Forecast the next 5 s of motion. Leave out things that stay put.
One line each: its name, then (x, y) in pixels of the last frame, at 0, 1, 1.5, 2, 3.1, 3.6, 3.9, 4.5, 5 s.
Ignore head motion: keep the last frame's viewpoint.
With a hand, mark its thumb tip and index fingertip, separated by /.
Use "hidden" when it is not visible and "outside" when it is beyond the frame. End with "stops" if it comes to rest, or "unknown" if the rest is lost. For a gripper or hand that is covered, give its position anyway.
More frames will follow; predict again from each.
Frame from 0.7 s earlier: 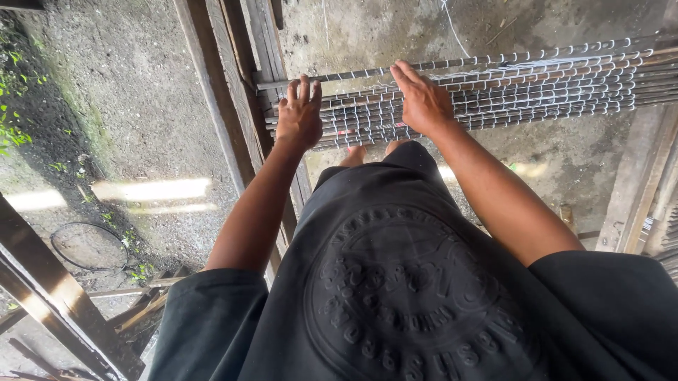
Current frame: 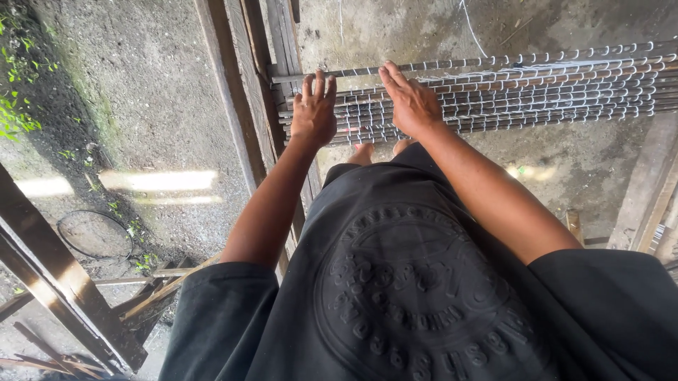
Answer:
long thin rod with white cord loops: (490, 60) (501, 59) (468, 61) (470, 62) (482, 59) (477, 58) (483, 64) (497, 69) (498, 69)
left hand: (316, 115)/(332, 75) (331, 116)/(328, 81) (328, 117)/(321, 80) (326, 118)/(319, 82) (328, 111)/(324, 79) (326, 110)/(322, 78) (331, 116)/(327, 82) (337, 124)/(334, 83) (340, 124)/(334, 86)
right hand: (409, 103)/(382, 66) (435, 107)/(414, 74) (539, 125)/(521, 103) (484, 143)/(470, 126) (521, 165)/(518, 152) (512, 180)/(508, 171) (601, 112)/(614, 90) (627, 90)/(623, 49) (590, 90)/(578, 54)

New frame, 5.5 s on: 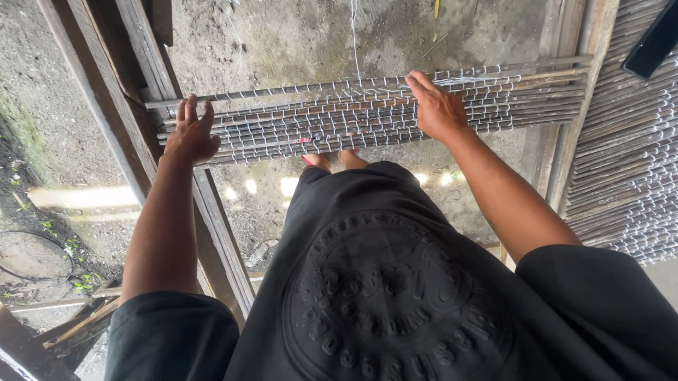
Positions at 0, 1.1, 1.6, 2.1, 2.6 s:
long thin rod with white cord loops: (366, 83) (353, 84) (351, 82) stops
left hand: (215, 138)/(209, 100) (211, 139)/(208, 104) (200, 131)/(207, 95) stops
right hand: (426, 104)/(409, 73) (351, 112)/(337, 82) (333, 112)/(310, 77) (309, 116)/(284, 80) (294, 119)/(258, 85)

